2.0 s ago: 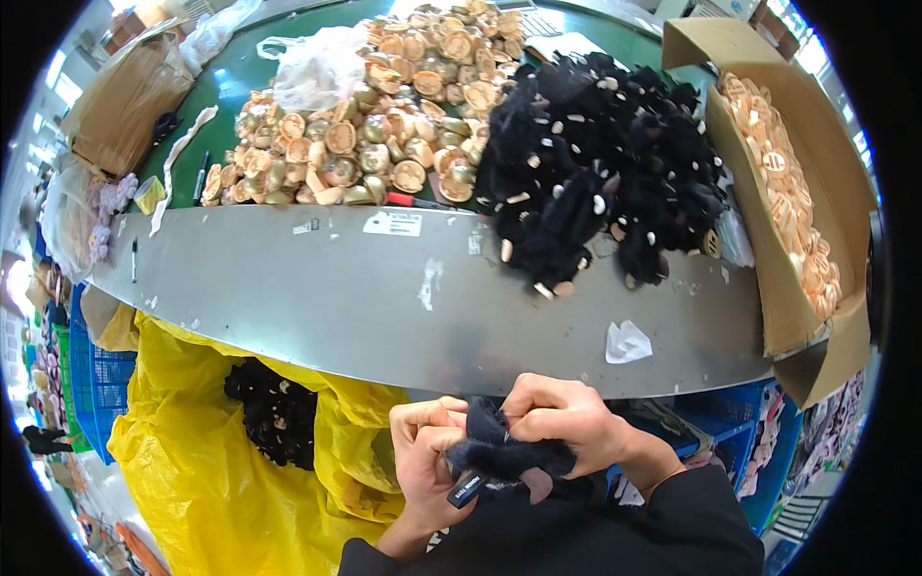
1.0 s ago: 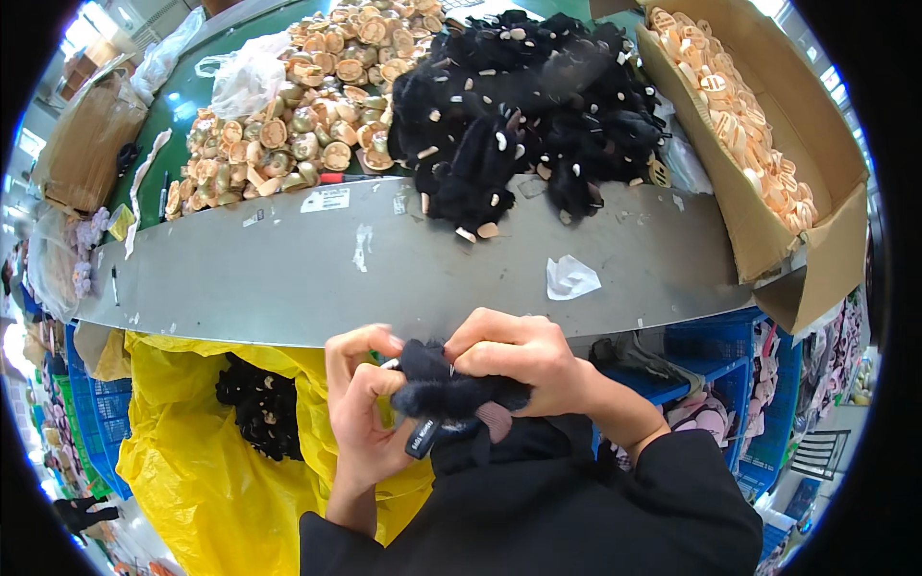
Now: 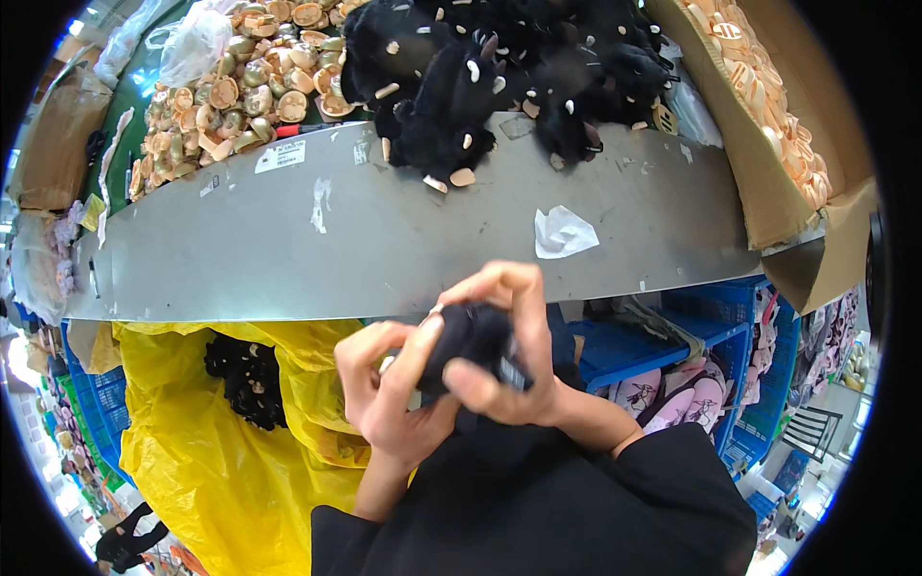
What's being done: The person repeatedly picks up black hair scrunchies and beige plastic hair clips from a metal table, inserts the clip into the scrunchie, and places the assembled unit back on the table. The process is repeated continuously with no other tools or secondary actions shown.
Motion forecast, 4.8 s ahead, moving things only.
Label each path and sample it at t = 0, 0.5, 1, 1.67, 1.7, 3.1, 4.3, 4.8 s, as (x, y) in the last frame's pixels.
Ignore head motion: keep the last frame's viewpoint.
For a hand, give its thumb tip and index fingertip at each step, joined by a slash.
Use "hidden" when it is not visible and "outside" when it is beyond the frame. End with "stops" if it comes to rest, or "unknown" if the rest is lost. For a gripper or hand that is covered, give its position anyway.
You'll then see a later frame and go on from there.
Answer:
black plush toy with horns: (473, 350) (455, 363) (464, 360) (494, 366) (494, 360) (432, 381) (439, 317) (408, 260)
beige slotted plastic clip: (664, 120) (664, 120) (664, 120) (664, 120) (664, 120) (464, 386) (470, 329) (432, 261)
left hand: (455, 363)/(425, 323) (438, 378)/(423, 384) (442, 374)/(409, 347) (495, 371)/(496, 328) (494, 365)/(489, 324) (482, 373)/(442, 345) (437, 330)/(427, 343) (417, 274)/(415, 285)
right hand: (441, 372)/(472, 287) (457, 392)/(431, 310) (475, 379)/(431, 339) (501, 363)/(500, 352) (508, 340)/(498, 333) (445, 332)/(456, 330) (445, 322)/(484, 322) (412, 259)/(445, 262)

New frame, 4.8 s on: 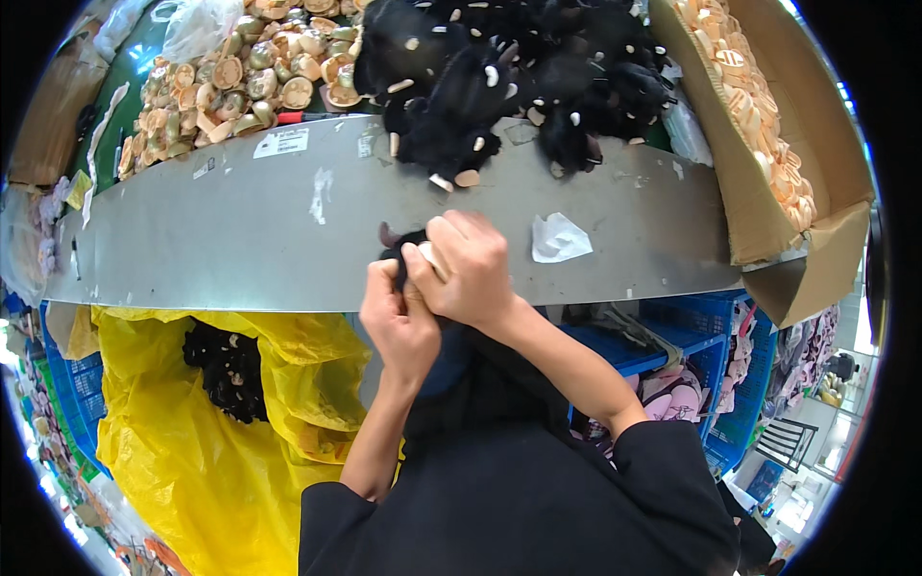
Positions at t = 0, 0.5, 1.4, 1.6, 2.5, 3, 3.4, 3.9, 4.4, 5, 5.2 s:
black plush toy with horns: (409, 256) (419, 272) (432, 257) (425, 260) (453, 241) (469, 239) (257, 361) hidden hidden hidden hidden
black plush toy with horns: hidden hidden hidden hidden hidden hidden hidden hidden hidden (347, 101) (404, 235)
beige slotted plastic clip: (432, 259) hidden hidden hidden (475, 247) hidden hidden hidden hidden hidden hidden
gold domed plastic shell: hidden hidden hidden hidden hidden hidden hidden hidden (375, 125) (565, 242) (490, 227)
left hand: (417, 271)/(414, 281) (431, 269)/(430, 272) (443, 266)/(437, 268) (438, 266)/(437, 268) (454, 256)/(443, 254) (468, 258)/(462, 264) (236, 383)/(244, 380) (264, 391)/(261, 389) (283, 204)/(265, 197) (352, 113)/(341, 71) (407, 243)/(385, 207)
right hand: (414, 256)/(446, 261) (435, 245)/(428, 244) (434, 210)/(432, 231) (429, 211)/(433, 231) (489, 192)/(469, 229) (481, 164)/(480, 194) (431, 215)/(430, 200) (297, 96)/(305, 85) (360, 128)/(363, 115) (524, 241)/(520, 211) (433, 236)/(445, 188)

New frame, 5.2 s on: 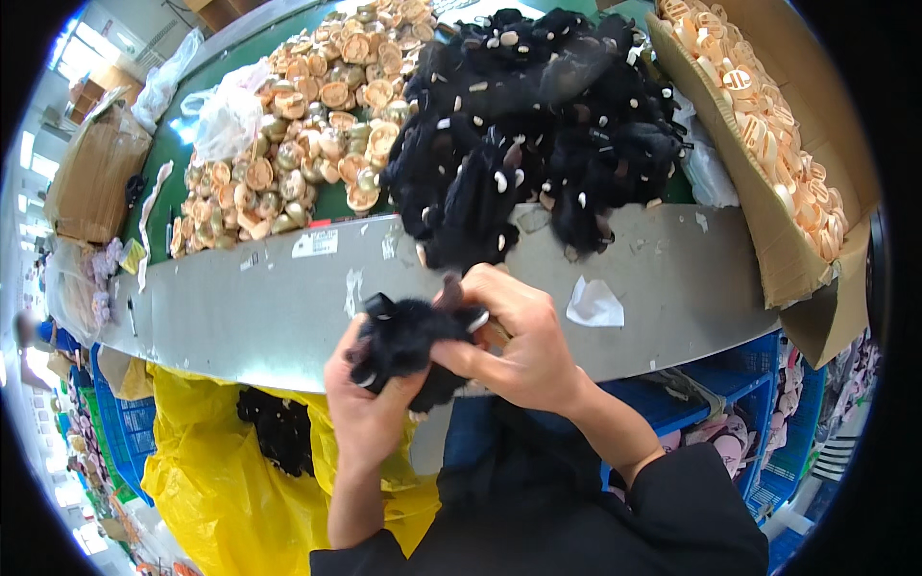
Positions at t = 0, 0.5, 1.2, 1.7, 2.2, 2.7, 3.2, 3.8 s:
black plush toy with horns: (415, 346) (439, 415) (437, 429) (447, 447) (442, 438) (434, 433) (430, 430) (445, 458)
gold domed plastic shell: (490, 336) (495, 381) (489, 406) (490, 412) (492, 417) (504, 425) (472, 423) (484, 429)
left hand: (419, 350)/(399, 319) (409, 433)/(399, 377) (417, 455)/(420, 392) (431, 454)/(433, 398) (454, 448)/(440, 390) (443, 422)/(438, 396) (451, 428)/(444, 419) (438, 462)/(444, 415)
right hand: (438, 348)/(449, 302) (440, 381)/(443, 380) (441, 403)/(458, 404) (451, 417)/(466, 416) (462, 405)/(470, 391) (483, 430)/(479, 405) (449, 422)/(463, 392) (460, 451)/(467, 416)

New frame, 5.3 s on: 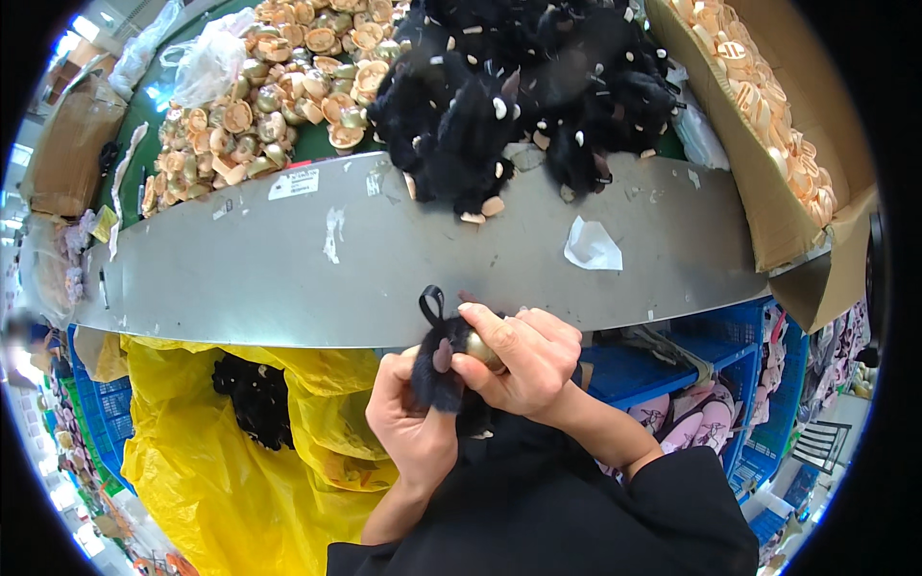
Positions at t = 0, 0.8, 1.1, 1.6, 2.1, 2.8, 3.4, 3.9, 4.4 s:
black plush toy with horns: (444, 367) (474, 401) (452, 419) (366, 415) (457, 353) (467, 396) (491, 400) (492, 355) (474, 348)
gold domed plastic shell: (483, 350) (504, 408) (471, 437) hidden hidden hidden hidden hidden hidden
left hand: (457, 369)/(438, 370) (481, 419)/(465, 395) (457, 434)/(439, 402) (384, 416)/(354, 424) (416, 404)/(395, 383) (465, 395)/(445, 406) (494, 428)/(484, 344) (489, 357)/(471, 332) (466, 347)/(454, 322)
right hand: (448, 352)/(468, 304) (528, 417)/(462, 368) (490, 461)/(464, 409) (367, 467)/(391, 415) (454, 376)/(456, 304) (479, 430)/(437, 397) (503, 387)/(492, 428) (656, 161)/(659, 158) (637, 121)/(649, 124)

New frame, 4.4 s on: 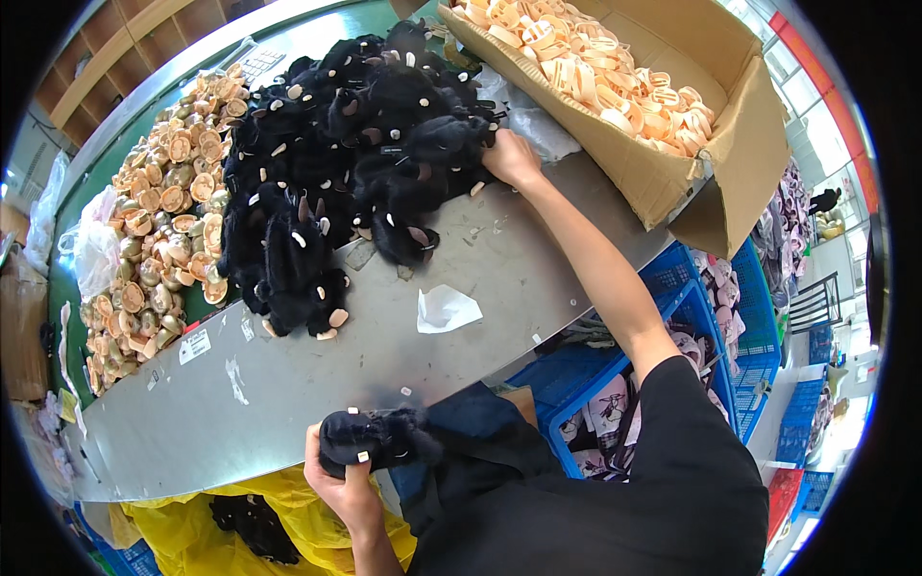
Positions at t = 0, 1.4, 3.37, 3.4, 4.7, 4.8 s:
black plush toy with horns: (372, 439) (362, 470) (341, 444) (336, 440) hidden hidden
left hand: (363, 442)/(348, 424) (405, 459)/(378, 446) (366, 456)/(357, 464) (363, 455)/(353, 464) (256, 477)/(240, 471) (256, 477)/(242, 472)
right hand: (476, 148)/(491, 143) (341, 416)/(365, 410) (335, 398)/(334, 400) (328, 395)/(325, 396) (241, 319)/(231, 308) (246, 335)/(226, 318)

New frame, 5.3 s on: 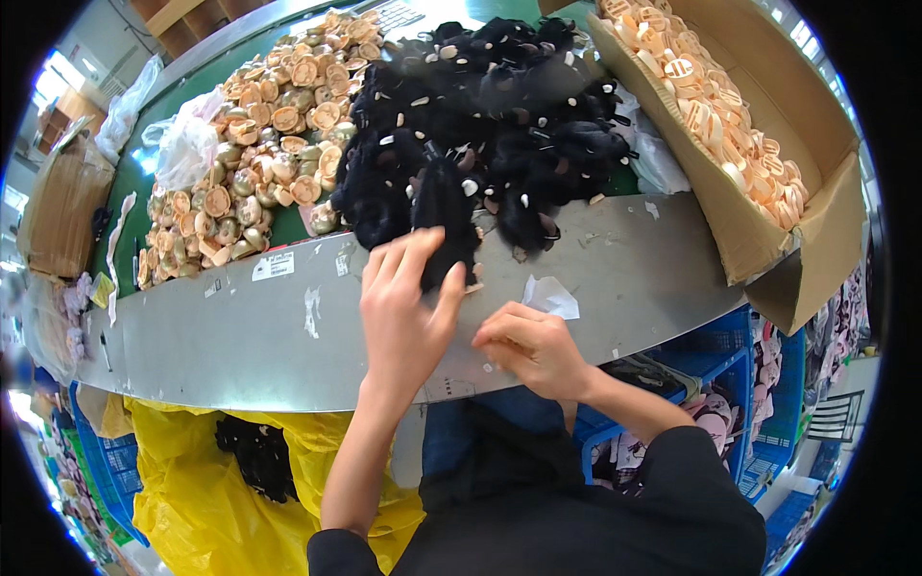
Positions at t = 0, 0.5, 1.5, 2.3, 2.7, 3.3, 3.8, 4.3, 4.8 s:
black plush toy with horns: (444, 216) (476, 366) (312, 458) (328, 467) (334, 470) (343, 469) (338, 468) (333, 459) (340, 452)
gold domed plastic shell: (501, 346) (464, 375) (385, 430) (404, 453) (408, 442) (396, 455) (393, 459) (396, 438) (393, 443)
left hand: (449, 270)/(431, 238) (468, 380)/(453, 348) (320, 454)/(283, 439) (326, 447)/(317, 408) (335, 454)/(324, 414) (348, 457)/(345, 419) (355, 453)/(348, 434) (378, 443)/(370, 431) (366, 441)/(378, 434)
right hand: (488, 351)/(480, 342) (499, 354)/(496, 327) (357, 436)/(357, 423) (387, 456)/(378, 438) (394, 448)/(389, 416) (372, 464)/(371, 439) (372, 474)/(370, 439) (368, 437)/(378, 411) (380, 467)/(371, 422)

